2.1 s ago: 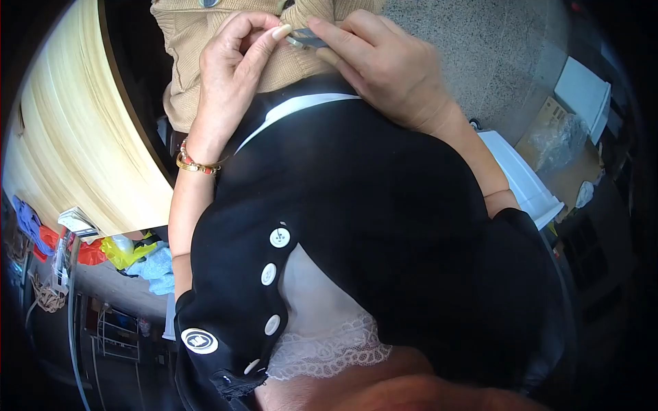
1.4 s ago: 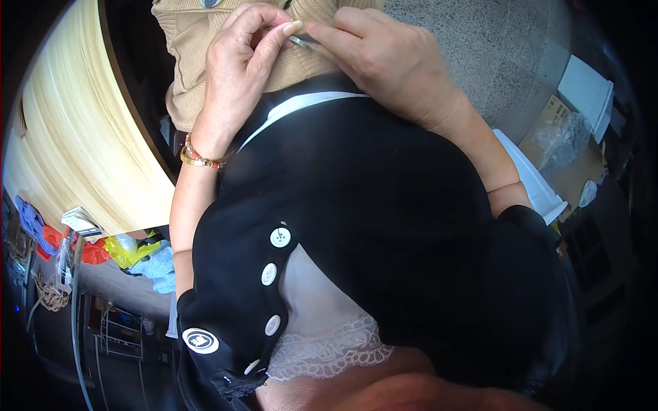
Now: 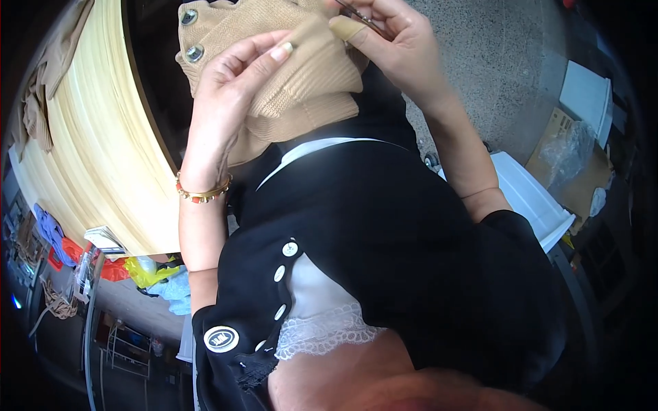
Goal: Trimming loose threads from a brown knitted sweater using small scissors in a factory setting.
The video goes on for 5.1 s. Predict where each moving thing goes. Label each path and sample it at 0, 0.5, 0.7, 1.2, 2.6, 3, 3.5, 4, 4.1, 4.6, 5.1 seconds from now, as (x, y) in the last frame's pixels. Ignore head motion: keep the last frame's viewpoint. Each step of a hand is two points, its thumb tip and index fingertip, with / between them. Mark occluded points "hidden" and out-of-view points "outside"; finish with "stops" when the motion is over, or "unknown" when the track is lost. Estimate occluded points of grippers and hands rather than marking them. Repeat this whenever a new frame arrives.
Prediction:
small black thread snips: (360, 18) (340, 47) (338, 47) (336, 46) (413, 8) (384, 16) (326, 58) (320, 57) (319, 58) (314, 59) (346, 46)
left hand: (284, 50)/(291, 33) (270, 45)/(275, 23) (271, 44)/(277, 21) (267, 46)/(273, 20) (270, 49)/(291, 41) (249, 49)/(267, 23) (262, 41)/(277, 18) (274, 36)/(291, 15) (274, 37)/(292, 16) (274, 39)/(291, 18) (279, 31)/(296, 10)
right hand: (335, 25)/(328, 1) (331, 57)/(327, 16) (333, 62)/(325, 28) (332, 64)/(319, 29) (379, 7)/(372, 6) (361, 20)/outside (318, 75)/(304, 40) (323, 74)/(301, 44) (320, 73)/(304, 44) (317, 74)/(299, 50) (315, 54)/(313, 29)

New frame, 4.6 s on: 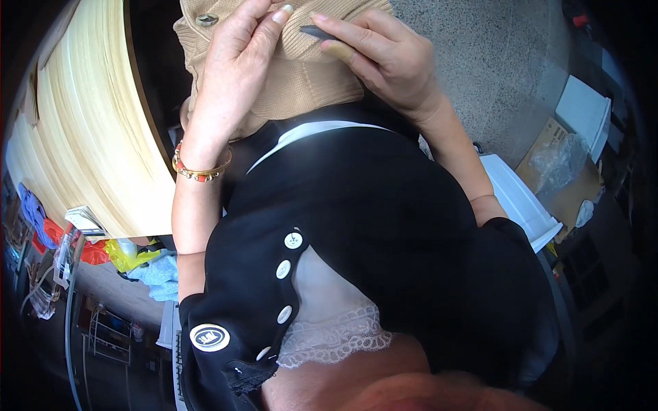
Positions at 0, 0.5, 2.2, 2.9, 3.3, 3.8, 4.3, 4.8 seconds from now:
small black thread snips: (325, 36) (360, 28) (334, 18) outside outside (333, 20) (327, 21) (349, 4)
left hand: (287, 9)/outside (295, 1)/outside (256, 24)/(277, 6) (277, 21)/(290, 11) (257, 8)/outside (263, 8)/outside (270, 11)/outside (285, 6)/outside
right hand: (326, 52)/(312, 24) (327, 31)/(327, 6) (329, 23)/outside (363, 3)/outside outside (330, 32)/outside (326, 38)/(313, 3) (326, 10)/outside

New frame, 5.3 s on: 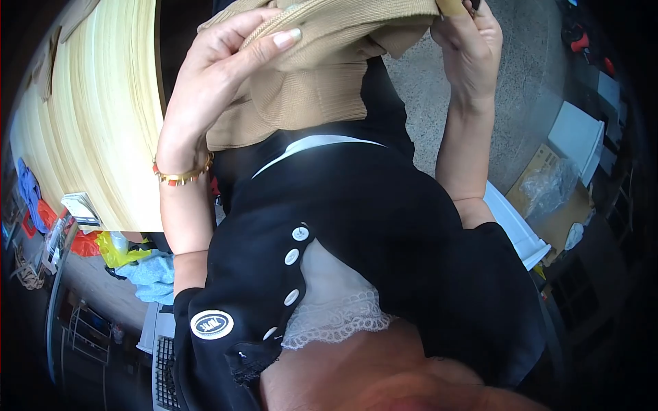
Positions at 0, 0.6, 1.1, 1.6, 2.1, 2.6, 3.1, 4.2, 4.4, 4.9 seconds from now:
brown knitted sweater with buttons: (303, 72) (292, 78) (290, 77) (294, 78) (298, 77) (288, 71) (289, 73) (287, 72) (286, 73) (293, 60)
small black thread snips: (471, 6) (339, 37) (332, 41) (330, 37) (386, 12) (353, 9) (307, 28) (298, 25) (299, 26) (336, 10)
left hand: (284, 37)/(296, 22) (270, 35)/(293, 21) (277, 39)/(296, 37) (280, 38)/(297, 31) (278, 41)/(289, 29) (257, 29)/(274, 28) (258, 28)/(278, 23) (251, 29)/(274, 22) (254, 29)/(275, 23) (269, 27)/(280, 23)
right hand: outside (330, 40)/outside (330, 47)/(325, 19) (335, 50)/(326, 15) (351, 23)/(349, 9) (340, 15)/outside (321, 41)/(302, 14) (315, 39)/(293, 13) (316, 39)/(296, 13) (322, 31)/outside

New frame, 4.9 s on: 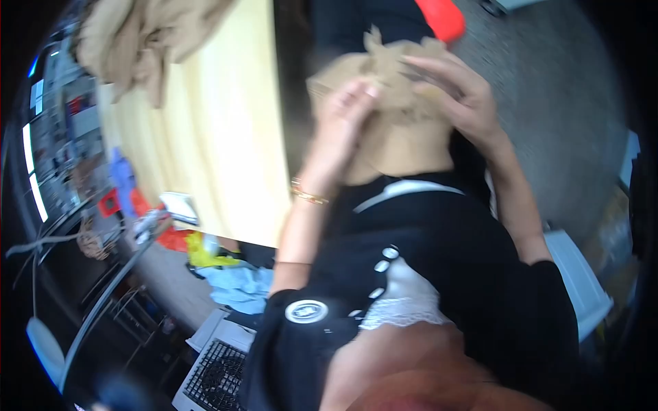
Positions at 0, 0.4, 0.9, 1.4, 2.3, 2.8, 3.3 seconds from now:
brown knitted sweater with buttons: (391, 115) (401, 118) (395, 90) (378, 114) (181, 131) (174, 136) (174, 136)
small black thread snips: (424, 77) (511, 87) (571, 64) (540, 49) (498, 36) (531, 98) (529, 99)
brown knitted sweater with buttons: hidden hidden hidden hidden (93, 54) (93, 54) (103, 18)
left hand: (373, 91)/(380, 86) (390, 98)/(396, 79) (277, 71)/(295, 53) (327, 122)/(341, 67) (110, 128)/(102, 135) (122, 41)/(106, 29) (106, 50)/(111, 44)
right hand: (415, 96)/(402, 63) (483, 99)/(485, 75) (547, 69)/(540, 45) (458, 72)/(444, 37) (488, 40)/(478, 29) (523, 95)/(517, 92) (519, 93)/(514, 89)

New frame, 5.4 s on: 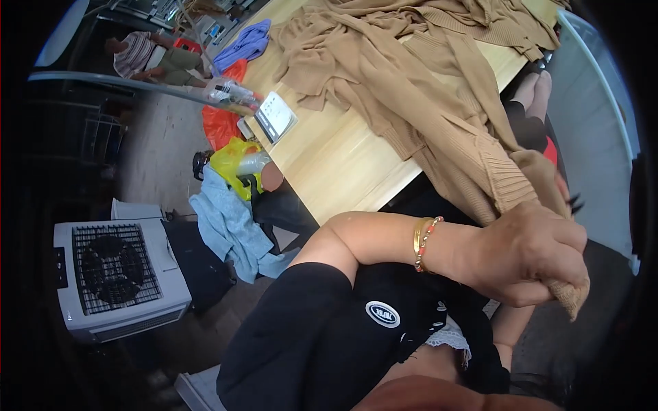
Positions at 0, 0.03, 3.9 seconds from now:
brown knitted sweater with buttons: (468, 154) (467, 155) (516, 172)
left hand: (553, 286)/(567, 284) (555, 281)/(569, 279) (598, 254)/(595, 243)
right hand: (583, 155)/(551, 129) (584, 158)/(549, 131) (627, 268)/(621, 255)

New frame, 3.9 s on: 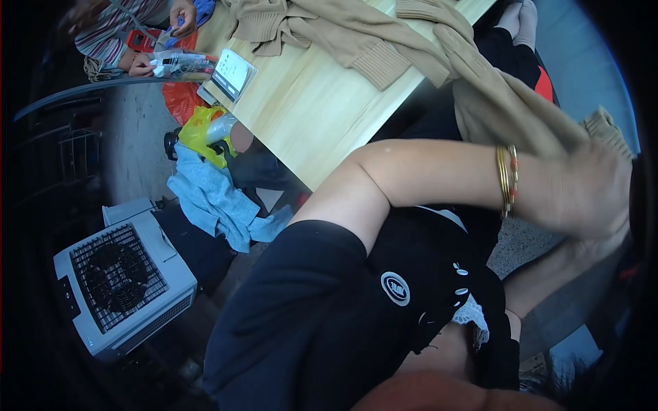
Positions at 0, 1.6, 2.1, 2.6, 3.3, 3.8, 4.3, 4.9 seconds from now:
brown knitted sweater with buttons: (519, 108) (568, 146) (532, 117) (537, 148) (531, 147) (525, 146) (515, 144) (554, 147)
left hand: (618, 212)/(614, 199) (506, 122)/(504, 113) (477, 124)/(474, 122) (481, 171)/(486, 152) (211, 157)/(213, 158) (216, 156)/(215, 155) (267, 69)/(262, 52) (539, 116)/(542, 88)

